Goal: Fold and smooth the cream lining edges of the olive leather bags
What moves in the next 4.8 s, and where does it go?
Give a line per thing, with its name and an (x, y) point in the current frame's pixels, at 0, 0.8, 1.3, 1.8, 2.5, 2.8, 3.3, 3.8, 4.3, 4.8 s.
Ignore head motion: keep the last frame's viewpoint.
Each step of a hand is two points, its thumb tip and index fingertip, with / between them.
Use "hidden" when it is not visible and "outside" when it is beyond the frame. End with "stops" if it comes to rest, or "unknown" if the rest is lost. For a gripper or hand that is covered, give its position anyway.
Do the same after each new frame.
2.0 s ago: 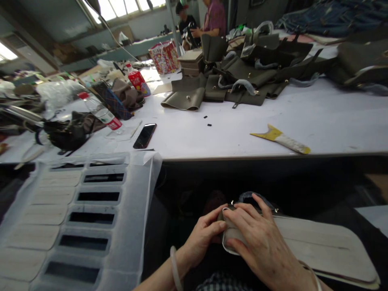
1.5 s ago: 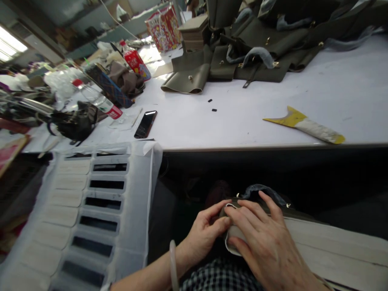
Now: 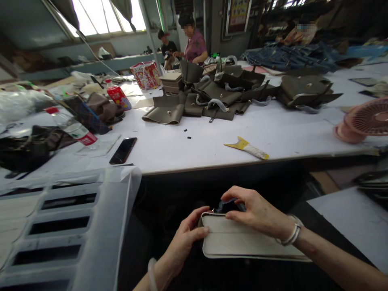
olive leather bag with cream-lined base: (250, 238) (254, 239) (251, 235) (243, 228) (245, 228) (244, 228) (256, 241) (248, 237) (244, 234) (244, 233)
left hand: (208, 227)/(209, 208) (225, 222)/(234, 208) (241, 239)/(269, 234) (281, 249)/(292, 236) (282, 253)/(297, 240) (278, 244)/(295, 245) (293, 218)/(307, 219) (295, 219)/(304, 232) (293, 219)/(301, 228) (289, 223)/(297, 227)
right hand: (229, 212)/(222, 202) (236, 204)/(239, 212) (265, 193)/(267, 210) (275, 206)/(255, 207) (278, 210)/(266, 205) (284, 215)/(270, 213) (310, 243)/(300, 229) (310, 235)/(293, 230) (307, 235)/(290, 231) (306, 232)/(289, 228)

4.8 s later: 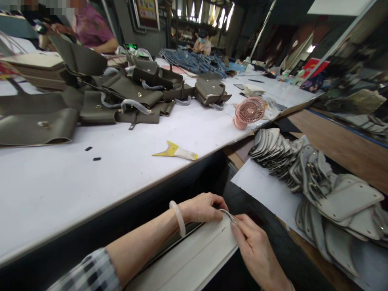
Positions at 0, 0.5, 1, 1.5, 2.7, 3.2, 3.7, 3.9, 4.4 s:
olive leather bag with cream-lined base: (187, 259) (197, 251) (201, 251) (198, 254) (196, 254) (196, 248) (192, 255) (191, 264) (194, 264)
left hand: (220, 218)/(227, 216) (221, 219)/(227, 217) (218, 222)/(227, 221) (221, 218)/(228, 218) (204, 230)/(212, 218) (206, 238)/(213, 222) (209, 248)/(214, 230) (206, 254)/(214, 237) (158, 251)/(167, 239)
right hand: (232, 222)/(222, 221) (234, 217)/(222, 216) (231, 218)/(221, 228) (224, 216)/(219, 222) unknown

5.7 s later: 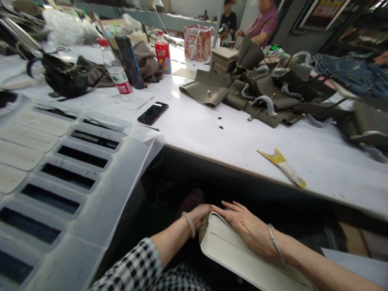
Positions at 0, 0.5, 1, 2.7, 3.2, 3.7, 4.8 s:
olive leather bag with cream-lined base: (253, 257) (251, 255) (256, 261) (253, 258) (254, 252) (238, 242) (256, 256)
right hand: (226, 216)/(211, 207) (220, 213)/(206, 208) (232, 221)/(219, 206) unknown

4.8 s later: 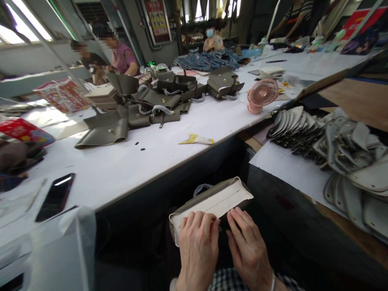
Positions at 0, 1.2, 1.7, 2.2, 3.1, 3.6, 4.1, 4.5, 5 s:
olive leather bag with cream-lined base: (210, 210) (211, 209) (213, 208) (211, 213) (214, 203) stops
yellow forked scraper with taped handle: (197, 140) (197, 140) (197, 140) (197, 140) hidden hidden (268, 205) (273, 218) (265, 218)
right hand: (233, 232)/(228, 215) (204, 253)/(191, 238) (205, 248)/(192, 237) (195, 163)/(193, 157) unknown

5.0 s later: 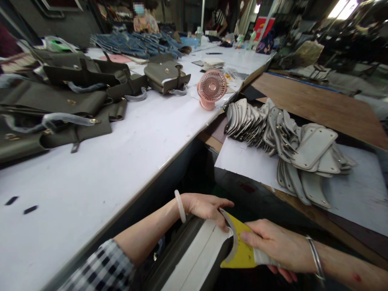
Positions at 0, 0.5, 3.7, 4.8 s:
olive leather bag with cream-lined base: (191, 257) (193, 254) (193, 288) (190, 279)
yellow forked scraper with taped handle: (249, 246) (249, 249) (205, 198) (218, 195)
left hand: (231, 236)/(233, 204) (230, 234)/(234, 200) (207, 217)/(207, 237) (204, 217)/(205, 199)
right hand: (240, 235)/(246, 247) (239, 236)/(244, 251) (201, 200)/(206, 202) (196, 199)/(210, 190)

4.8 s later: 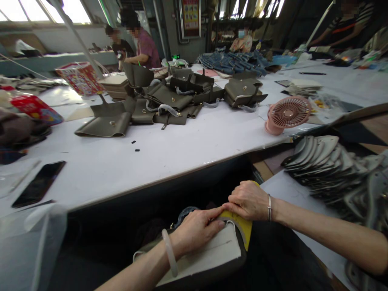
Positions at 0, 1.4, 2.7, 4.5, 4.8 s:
olive leather bag with cream-lined base: (193, 255) (190, 258) (195, 258) (194, 248) (162, 260)
yellow forked scraper with taped handle: (244, 217) (246, 228) (237, 211) (141, 241) (141, 238)
left hand: (224, 222)/(230, 210) (226, 224)/(227, 226) (225, 223)/(230, 231) (157, 231)/(168, 236) (124, 267)/(128, 243)
right hand: (223, 205)/(238, 207) (226, 207)/(239, 217) (225, 218)/(225, 220) (117, 259)/(140, 236) (115, 258)/(139, 236)

